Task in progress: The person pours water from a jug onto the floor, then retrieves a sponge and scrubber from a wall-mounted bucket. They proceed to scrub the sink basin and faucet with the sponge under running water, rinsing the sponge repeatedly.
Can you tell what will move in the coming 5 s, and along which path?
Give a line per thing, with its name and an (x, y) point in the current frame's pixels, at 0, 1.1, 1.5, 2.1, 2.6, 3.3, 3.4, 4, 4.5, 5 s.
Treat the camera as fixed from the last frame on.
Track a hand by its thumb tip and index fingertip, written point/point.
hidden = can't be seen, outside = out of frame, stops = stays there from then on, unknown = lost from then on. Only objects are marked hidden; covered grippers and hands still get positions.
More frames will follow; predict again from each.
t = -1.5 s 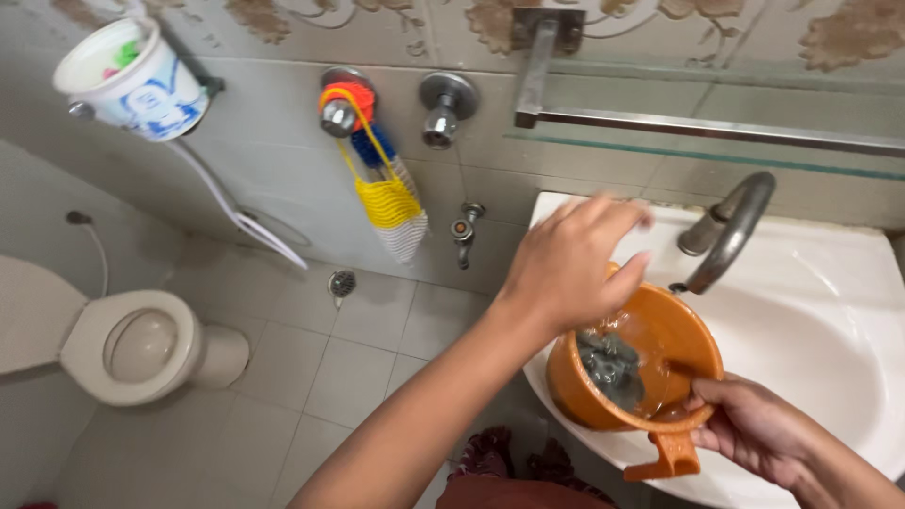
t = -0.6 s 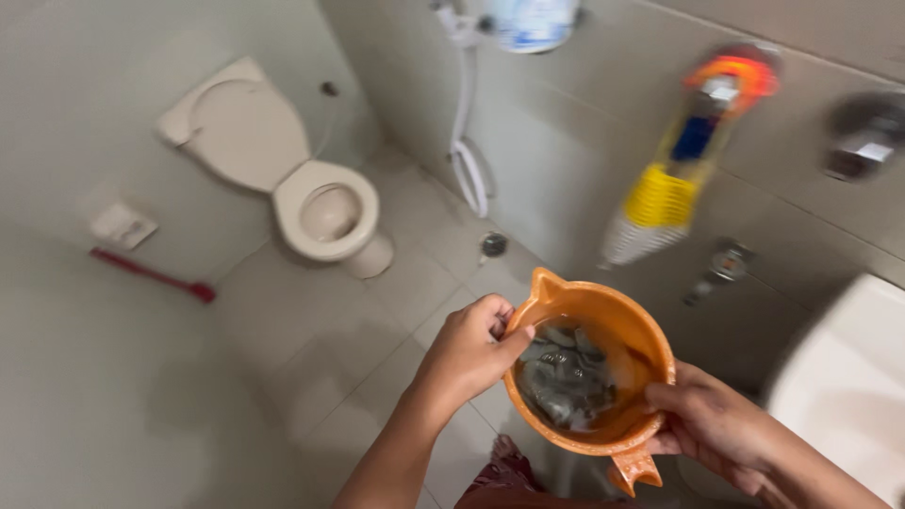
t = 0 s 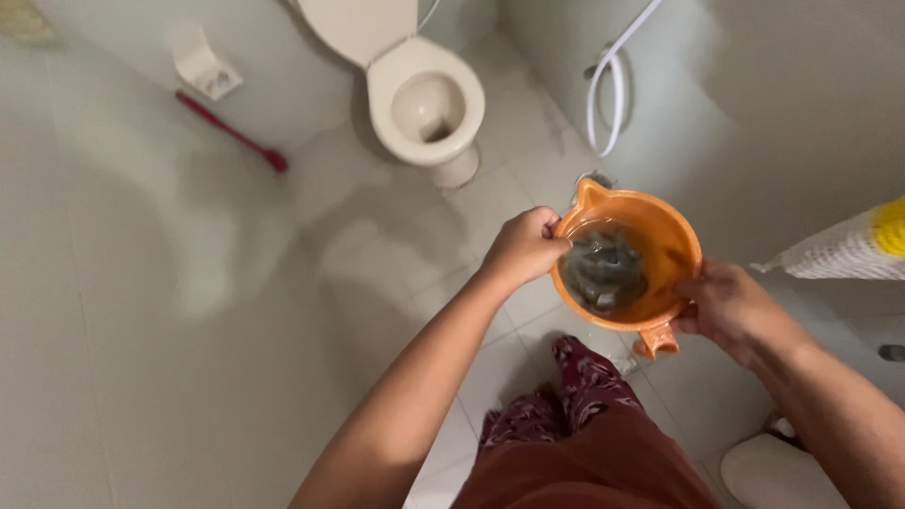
orange plastic jug: (626, 260) (539, 251) (537, 262) (523, 174) stops
left hand: (565, 244)/(557, 235) (496, 253)/(495, 253) (496, 254)/(497, 261) (530, 188)/(522, 175) outside outside outside outside unknown

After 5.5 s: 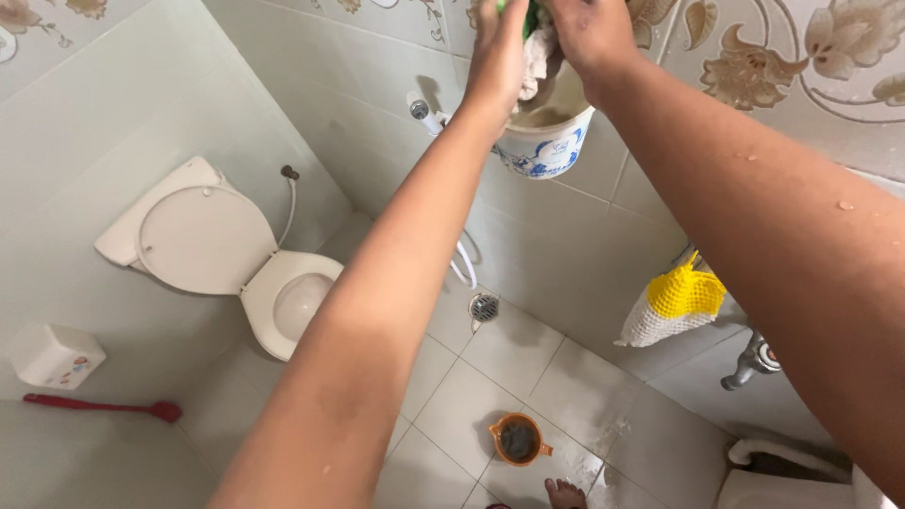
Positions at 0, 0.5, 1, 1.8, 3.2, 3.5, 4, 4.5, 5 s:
green sponge and scrubber bundle: (537, 49) (542, 60) (575, 60) (545, 84) (766, 159) (813, 315) (825, 391) (839, 391) (839, 384)
left hand: outside/(517, 0) outside/(532, 9) (526, 90)/(539, 22) (544, 92)/(543, 58) (728, 164)/(786, 109) (765, 321)/(841, 280) (777, 381)/(839, 356) (804, 394)/(838, 356) (785, 391)/(838, 361)
right hand: outside/(548, 6) outside/(524, 29) (550, 49)/(551, 55) (570, 91)/(574, 61) (785, 188)/(815, 145) (831, 337)/(861, 303) (835, 416)/(873, 378) (828, 407)/(845, 375) (832, 399)/(854, 375)

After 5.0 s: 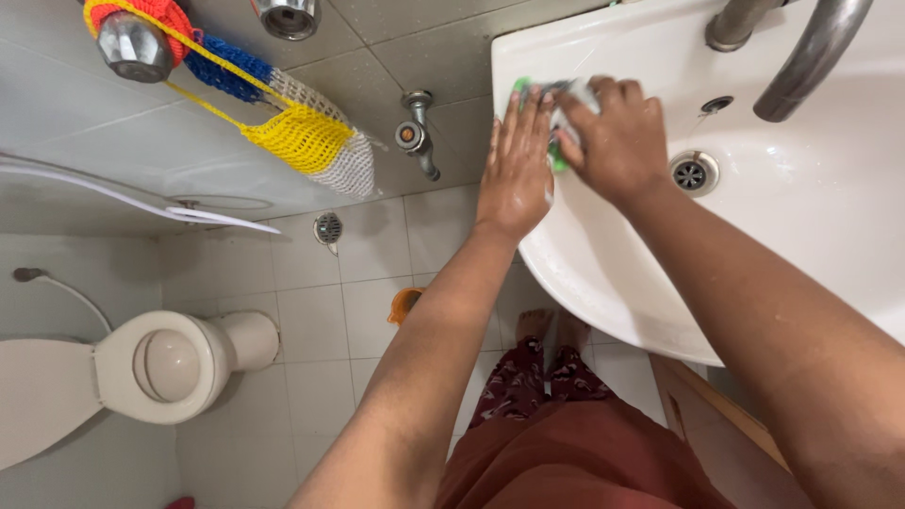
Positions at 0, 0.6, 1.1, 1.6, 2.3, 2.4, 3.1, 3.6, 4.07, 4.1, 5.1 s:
green sponge and scrubber bundle: (561, 116) (543, 102) (603, 50) (574, 52) (534, 106) (536, 102) (567, 104) (629, 135) (609, 126) (609, 129) (612, 164)
left hand: (528, 162)/(544, 95) (566, 138)/(515, 87) (559, 137)/(524, 89) (553, 137)/(510, 91) (554, 130)/(512, 78) (553, 131)/(512, 80) (556, 129)/(521, 83) (599, 143)/(575, 88) (594, 121)/(598, 111) (593, 124)/(598, 115) (569, 116)/(564, 104)
right hand: (563, 139)/(565, 97) (546, 133)/(534, 92) (596, 90)/(602, 35) (581, 84)/(571, 41) (550, 143)/(533, 97) (553, 138)/(539, 90) (577, 141)/(576, 85) (628, 133)/(643, 102) (627, 121)/(646, 92) (624, 122)/(638, 100) (613, 157)/(614, 125)

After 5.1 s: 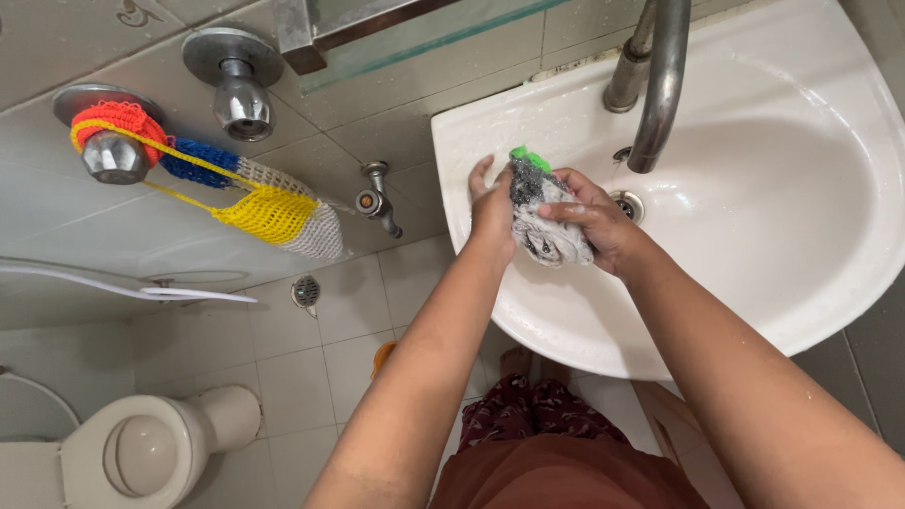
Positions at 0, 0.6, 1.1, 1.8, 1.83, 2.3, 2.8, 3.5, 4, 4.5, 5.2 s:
green sponge and scrubber bundle: (544, 212) (545, 228) (546, 166) (546, 163) (548, 160) (626, 128) (601, 139) (521, 178) (679, 112) (813, 135) (545, 168)
left hand: (505, 174)/(500, 164) (519, 191)/(527, 187) (457, 221)/(473, 171) (462, 216)/(474, 174) (462, 216)/(474, 174) (461, 215)/(474, 174) (459, 214)/(472, 170) (459, 217)/(471, 174) stops
right hand: (540, 209)/(539, 181) (538, 218)/(529, 188) (545, 196)/(544, 151) (569, 200)/(546, 158) (571, 198)/(550, 157) (623, 159)/(637, 125) (594, 168)/(607, 134) (536, 204)/(523, 167) (661, 148)/(682, 129) (767, 219)/(798, 172) (562, 202)/(549, 163)

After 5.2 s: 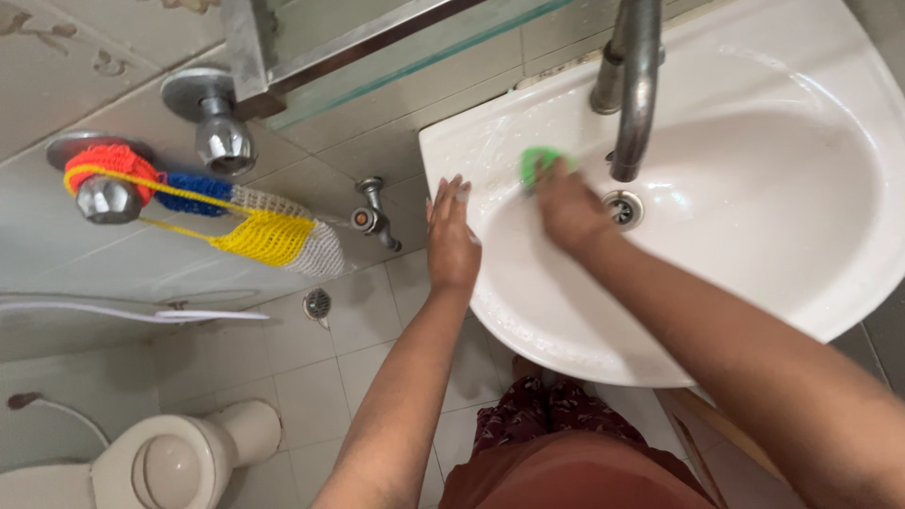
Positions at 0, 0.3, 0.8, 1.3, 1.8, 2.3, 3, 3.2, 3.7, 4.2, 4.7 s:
green sponge and scrubber bundle: (543, 170) (508, 195) (786, 95) (630, 117) (490, 189) (473, 151) (463, 165) (469, 144) (468, 165) (475, 200) (505, 130)
right hand: (561, 203)/(546, 164) (533, 224)/(511, 184) (749, 145)/(780, 98) (632, 157)/(663, 117) (499, 212)/(491, 182) (461, 182)/(448, 158) (484, 185)/(458, 174) (480, 171)/(460, 153) (488, 188)/(466, 172) (488, 222)/(469, 212) (510, 161)/(497, 139)

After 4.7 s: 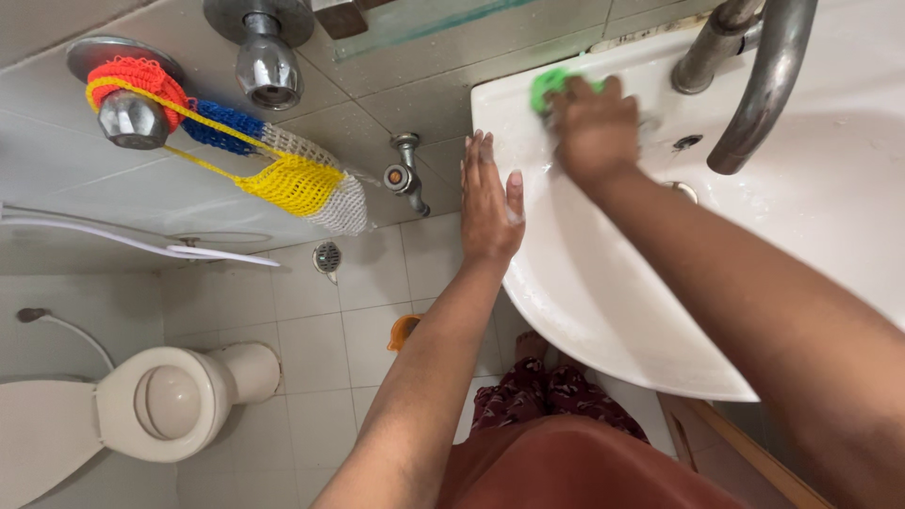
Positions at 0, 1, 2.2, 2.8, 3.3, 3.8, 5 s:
green sponge and scrubber bundle: (561, 95) (558, 309) outside (753, 358) (849, 327) (731, 360) (879, 330)
left hand: (519, 170)/(487, 135) (547, 196)/(538, 161) (616, 335)/(600, 339) (619, 340)/(611, 327) (623, 341)/(617, 325) (621, 344)/(619, 327) (620, 350)/(611, 328)
right hand: (561, 131)/(550, 104) (586, 335)/(556, 319) (894, 346)/outside (735, 395)/(736, 360) (830, 364)/(825, 336) (734, 382)/(717, 361) (855, 354)/(854, 337)

